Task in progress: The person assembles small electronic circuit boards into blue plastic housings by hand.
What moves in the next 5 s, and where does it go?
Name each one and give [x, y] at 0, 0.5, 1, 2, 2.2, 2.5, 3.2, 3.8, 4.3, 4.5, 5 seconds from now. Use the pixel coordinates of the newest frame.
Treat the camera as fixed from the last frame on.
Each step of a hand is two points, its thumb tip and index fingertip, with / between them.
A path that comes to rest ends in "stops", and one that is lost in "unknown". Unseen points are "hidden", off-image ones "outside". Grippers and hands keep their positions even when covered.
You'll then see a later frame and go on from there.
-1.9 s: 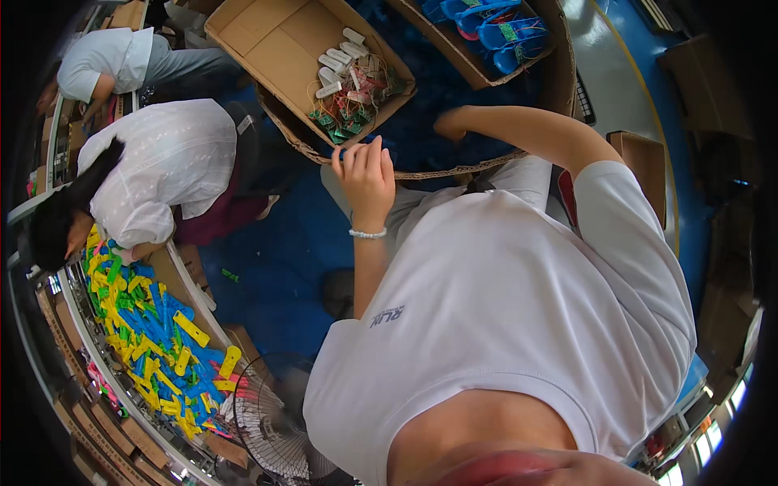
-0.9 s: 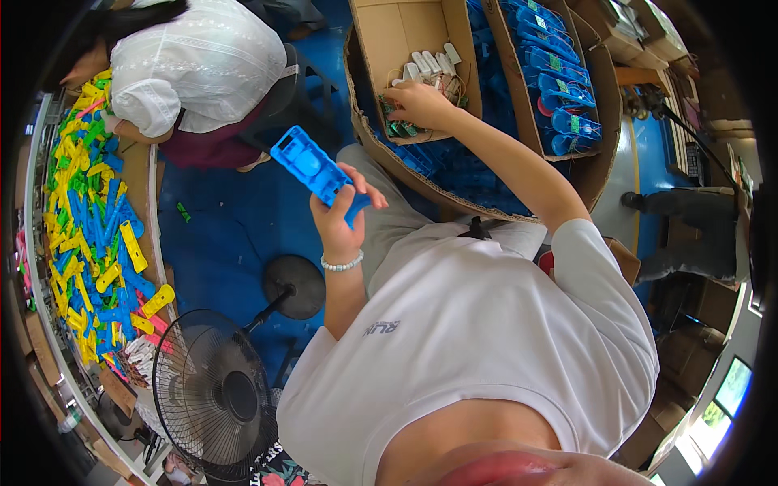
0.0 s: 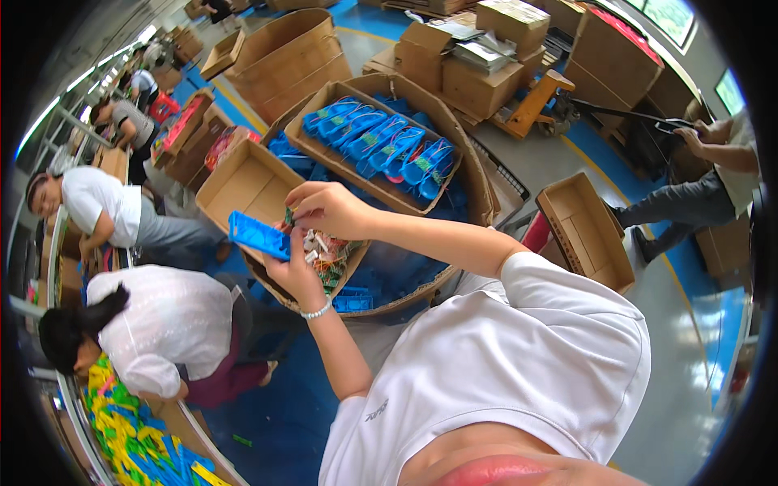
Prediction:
blue plastic housing: [263, 237] [286, 231] [304, 238] [353, 163] [345, 152] [335, 140] [315, 117] [288, 107] [280, 120] [287, 122] [300, 122]
green circuit board with wires and white tab: [289, 219] [334, 220] [358, 221] [362, 194] [356, 178] [346, 164] [324, 133] [299, 127] [287, 129] [292, 132] [304, 137]
left hand: [297, 227]/[285, 223] [325, 227]/[312, 217] [349, 220]/[331, 215] [340, 182]/[344, 166] [336, 171]/[334, 154] [329, 161]/[324, 146] [309, 131]/[311, 120] [285, 119]/[278, 105] [273, 122]/[274, 113] [280, 125]/[281, 117] [289, 123]/[297, 117]
right hand: [302, 225]/[297, 218] [344, 223]/[341, 214] [371, 210]/[366, 209] [371, 180]/[374, 175] [363, 166]/[365, 161] [353, 152]/[351, 142] [328, 123]/[323, 105] [321, 165]/[320, 168] [293, 91]/[290, 83] [288, 95]/[281, 88] [290, 95]/[280, 94]

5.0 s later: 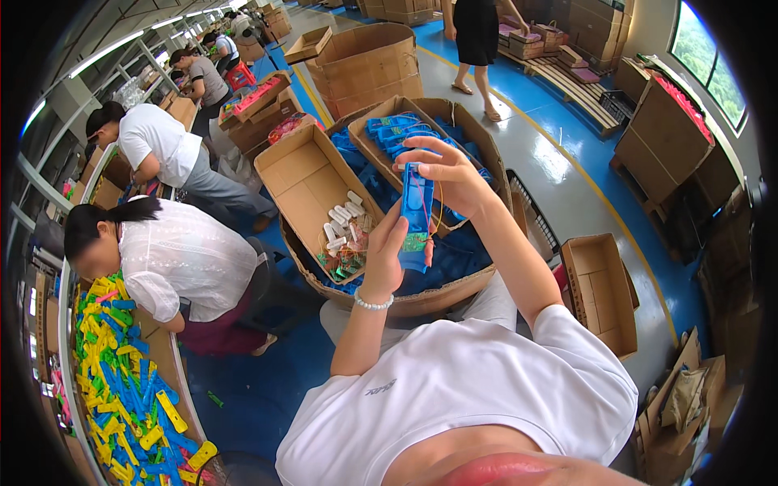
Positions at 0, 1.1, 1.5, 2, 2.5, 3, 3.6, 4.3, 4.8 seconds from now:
blue plastic housing: [417, 213] [411, 194] [401, 193] [389, 189] [406, 195] [392, 199] [413, 210] [442, 255] [435, 248]
green circuit board with wires and white tab: [415, 242] [414, 224] [406, 221] [395, 216] [408, 223] [398, 225] [424, 252] [457, 286] hidden
left hand: [400, 212]/[417, 197] [400, 204]/[395, 182] [382, 197]/[399, 178] [370, 194]/[386, 183] [385, 196]/[400, 185] [368, 200]/[402, 190] [411, 218]/[404, 188] [417, 240]/[433, 224] [431, 246]/[433, 227]
right hand: [419, 163]/[404, 143] [409, 177]/[404, 168] [412, 183]/[402, 167] [405, 222]/[404, 206] [414, 234]/[420, 218] [451, 214]/[441, 198] [431, 218]/[427, 193] [455, 242]/[449, 227] [436, 264]/[428, 238]

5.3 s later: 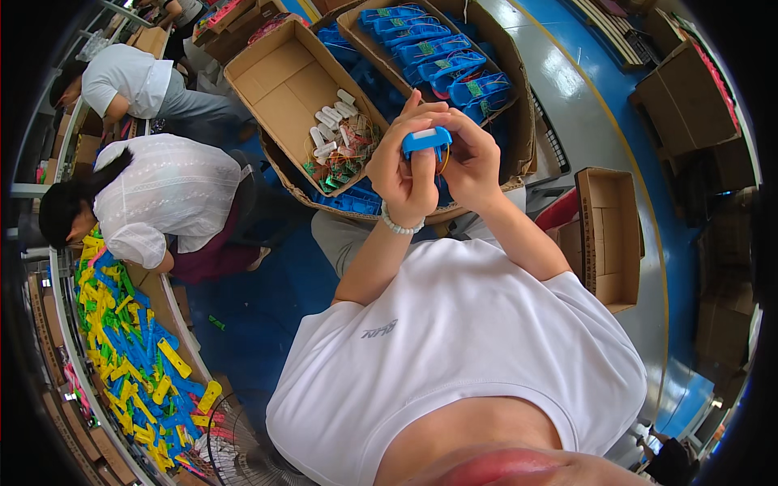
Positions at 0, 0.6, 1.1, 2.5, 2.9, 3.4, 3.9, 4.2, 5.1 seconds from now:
blue plastic housing: [427, 143] [421, 142] [432, 176] [458, 159] [453, 145] [427, 29] [400, 16] hidden hidden
green circuit board with wires and white tab: hidden hidden hidden hidden [453, 171] [423, 21] [386, 11] hidden hidden
left hand: [424, 140]/[430, 118] [418, 138]/[424, 117] [384, 128]/[406, 111] [452, 155]/[461, 132] [450, 140]/[445, 110] [388, 198]/[383, 183] [390, 202]/[389, 189] [386, 211]/[381, 198] [353, 244]/[338, 224]
right hand: [429, 149]/[426, 123] [433, 145]/[428, 118] [441, 166]/[438, 146] [451, 167]/[452, 141] [449, 149]/[457, 121] [449, 13]/[458, 7] [430, 17]/[426, 1] [436, 26]/[431, 20] [441, 190]/[424, 173]

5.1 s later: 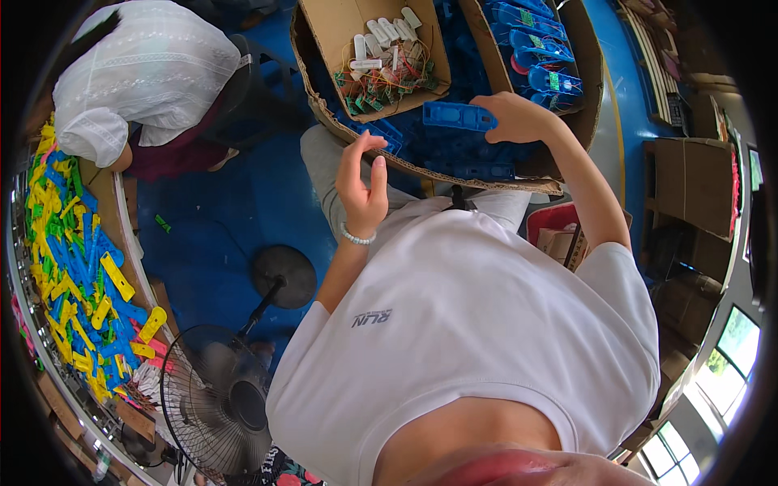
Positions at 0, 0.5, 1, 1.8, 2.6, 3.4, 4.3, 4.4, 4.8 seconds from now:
blue plastic housing: [459, 117] [307, 178] [293, 131] outside outside outside [529, 11] [528, 14] [532, 21]
green circuit board with wires and white tab: hidden hidden [387, 54] outside [458, 25] [468, 32] [490, 61] [493, 67] [534, 110]
left hand: [386, 161]/[378, 132] [287, 195]/[299, 142] [333, 122]/[296, 97] outside [441, 1]/outside [453, 9]/outside [500, 66]/outside [496, 63]/[493, 1] [507, 67]/[513, 12]
right hand: [486, 139]/[472, 115] [360, 71]/[357, 63] [388, 33]/[385, 28] outside [473, 16]/[471, 6] [504, 44]/[515, 17] [487, 73]/[511, 55] [486, 80]/[512, 63] [538, 121]/[560, 110]

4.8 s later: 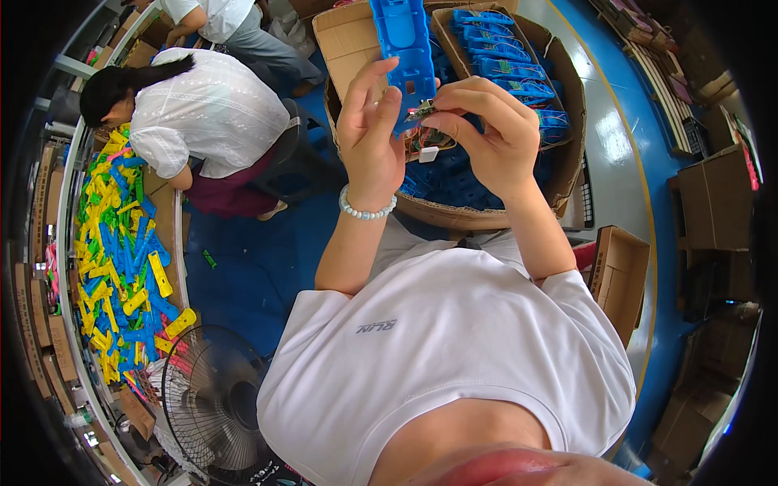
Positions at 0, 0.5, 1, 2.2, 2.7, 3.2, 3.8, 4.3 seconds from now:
blue plastic housing: [405, 58] [426, 59] [437, 64] [580, 115] [610, 116] [554, 94] [558, 141] [563, 168]
green circuit board with wires and white tab: [422, 111] [431, 104] [437, 103] [573, 143] [595, 130] [548, 120] [549, 169] [550, 193]
left hand: [396, 91]/[395, 58] [414, 97]/[416, 72] [422, 97]/[428, 74] [584, 134]/[583, 88] [603, 122]/[614, 87] [555, 98]/[559, 70] [549, 128]/[566, 113] [557, 162]/[569, 138]
right hand: [431, 118]/[438, 104] [453, 98]/[452, 88] [456, 96]/[461, 82] [599, 154]/[585, 143] [555, 178]/[546, 177] [625, 127]/[633, 116] [608, 136]/[618, 122] [594, 131]/[592, 119]

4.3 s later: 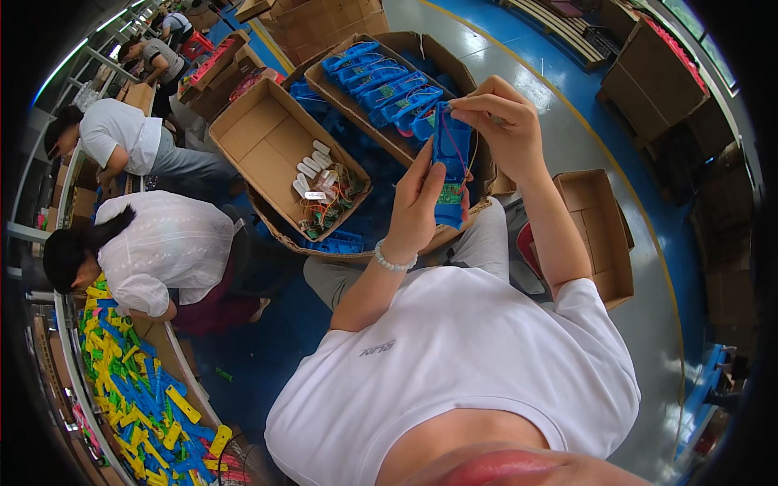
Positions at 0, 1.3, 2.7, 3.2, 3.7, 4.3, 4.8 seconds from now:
blue plastic housing: [451, 164] [410, 161] [372, 177] [331, 184] [359, 181] [370, 126] [380, 67]
green circuit board with wires and white tab: [450, 193] [415, 169] [383, 196] [343, 189] [374, 201] [369, 123] [372, 65]
left hand: [439, 163]/[446, 133] [394, 172]/[383, 146] [335, 155]/[355, 143] [297, 171]/[309, 159] [343, 172]/[358, 172] [347, 205]/[346, 195] [360, 222]/[356, 215]
right hand: [463, 113]/[454, 104] [417, 169]/[408, 145] [389, 199]/[389, 186] [397, 226]/[392, 203] [381, 219]/[386, 199] [367, 131]/[381, 132] [373, 94]/[375, 90]

